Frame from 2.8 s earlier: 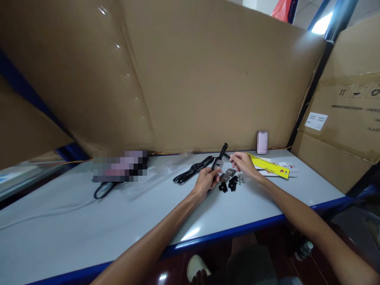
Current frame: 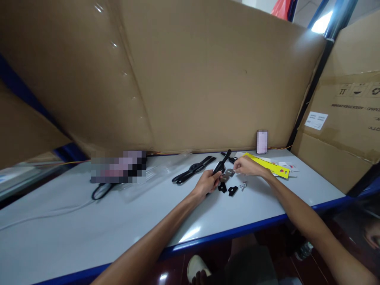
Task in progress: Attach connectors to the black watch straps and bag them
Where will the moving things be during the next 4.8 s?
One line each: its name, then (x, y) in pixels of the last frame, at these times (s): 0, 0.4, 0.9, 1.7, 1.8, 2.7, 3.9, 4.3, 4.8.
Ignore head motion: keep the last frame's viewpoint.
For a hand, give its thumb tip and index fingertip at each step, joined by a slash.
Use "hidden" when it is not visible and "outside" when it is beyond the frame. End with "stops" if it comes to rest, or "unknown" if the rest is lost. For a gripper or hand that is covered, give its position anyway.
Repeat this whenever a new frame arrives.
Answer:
small silver screw: (234, 170) (224, 166) (224, 169) (225, 173) (223, 171) hidden hidden hidden (223, 170)
right hand: (237, 171)/(235, 174) (224, 168)/(224, 169) (224, 171)/(224, 175) (224, 169)/(223, 171) (223, 168)/(224, 172) (223, 165)/(227, 173) (221, 175)/(225, 173) (225, 173)/(223, 169) (228, 167)/(222, 168)

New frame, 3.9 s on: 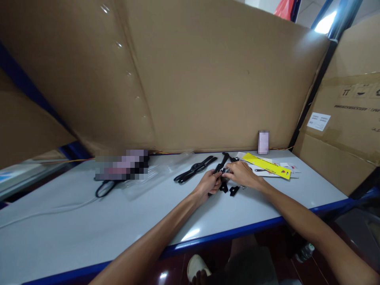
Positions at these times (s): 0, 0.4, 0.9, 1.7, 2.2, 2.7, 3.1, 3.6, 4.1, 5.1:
right hand: (223, 175)/(226, 173) (226, 173)/(224, 169) (229, 167)/(224, 168) (227, 168)/(224, 171) (227, 166)/(225, 169) (225, 168)/(225, 173) (224, 168)/(222, 171) (222, 172)/(224, 164) (223, 172)/(224, 164) (222, 172)/(219, 167)

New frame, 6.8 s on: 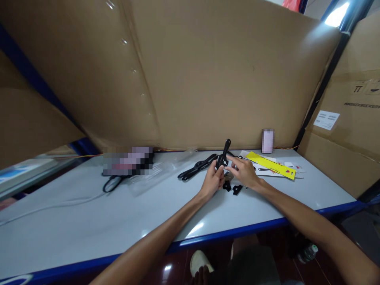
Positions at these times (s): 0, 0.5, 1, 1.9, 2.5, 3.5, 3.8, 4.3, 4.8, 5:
left hand: (228, 163)/(223, 165) (229, 164)/(223, 165) (229, 169)/(225, 166) (230, 164)/(225, 173) (227, 161)/(228, 169) (228, 161)/(223, 175) (230, 165)/(227, 176) (228, 168)/(227, 177) (227, 162)/(222, 175) (227, 162)/(221, 177)
right hand: (226, 167)/(225, 157) (227, 168)/(224, 159) (228, 164)/(229, 169) (230, 157)/(232, 167) (232, 155)/(231, 162) (227, 169)/(230, 165) (228, 165)/(231, 165) (228, 169)/(230, 167) stops

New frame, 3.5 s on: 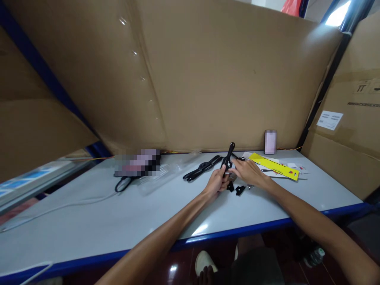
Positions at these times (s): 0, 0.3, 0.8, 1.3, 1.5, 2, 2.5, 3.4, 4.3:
right hand: (230, 170)/(233, 166) (231, 166)/(234, 166) (231, 171)/(233, 168) (231, 171)/(233, 166) (231, 171)/(233, 167) (230, 171)/(233, 167) (229, 169)/(234, 168) (229, 169)/(233, 166) (230, 157)/(230, 167)

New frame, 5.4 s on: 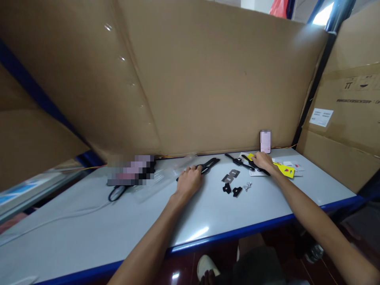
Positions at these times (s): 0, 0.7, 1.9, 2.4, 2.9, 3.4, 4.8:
black strap-shaped handle: (254, 165) (252, 164) hidden hidden hidden (243, 166) (243, 166)
black strap-shaped handle: (202, 169) (204, 171) (214, 165) (214, 168) (214, 166) (218, 168) (214, 168)
small gray metal plate: (234, 173) (234, 173) (237, 166) (228, 169) (229, 164) (226, 168) (218, 168)
left hand: (201, 175)/(200, 172) (206, 175)/(200, 175) (216, 167)/(216, 168) (218, 170)/(216, 170) (219, 168)/(217, 169) (219, 166)/(219, 179) (220, 167)/(220, 174)
right hand: (252, 158)/(254, 161) (245, 159)/(246, 162) (234, 168)/(236, 168) (229, 166)/(230, 166) (231, 163)/(233, 157) (227, 169)/(230, 164) (239, 191)/(234, 187)

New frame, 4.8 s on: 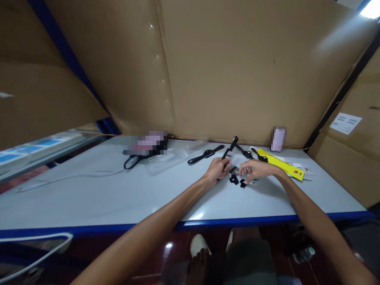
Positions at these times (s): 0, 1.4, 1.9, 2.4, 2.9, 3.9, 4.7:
black strap-shaped handle: (227, 156) (229, 157) (230, 157) (230, 158) (233, 159) (232, 164) (231, 167)
black connector plate: (243, 183) (230, 157) (231, 158) (232, 158) (234, 159) (234, 164) (232, 167)
small silver screw: hidden hidden (241, 173) (245, 167) (238, 159) (236, 164) (234, 165)
left hand: (231, 157)/(230, 163) (231, 160)/(231, 165) (232, 160)/(231, 166) (234, 160)/(232, 166) (236, 164)/(233, 168) (238, 167)/(233, 170) (234, 170)/(232, 171)
right hand: (246, 183)/(241, 178) (249, 170)/(255, 170) (242, 176)/(243, 174) (245, 168)/(245, 169) (235, 158)/(239, 160) (234, 162)/(238, 162) (235, 165)/(235, 165)

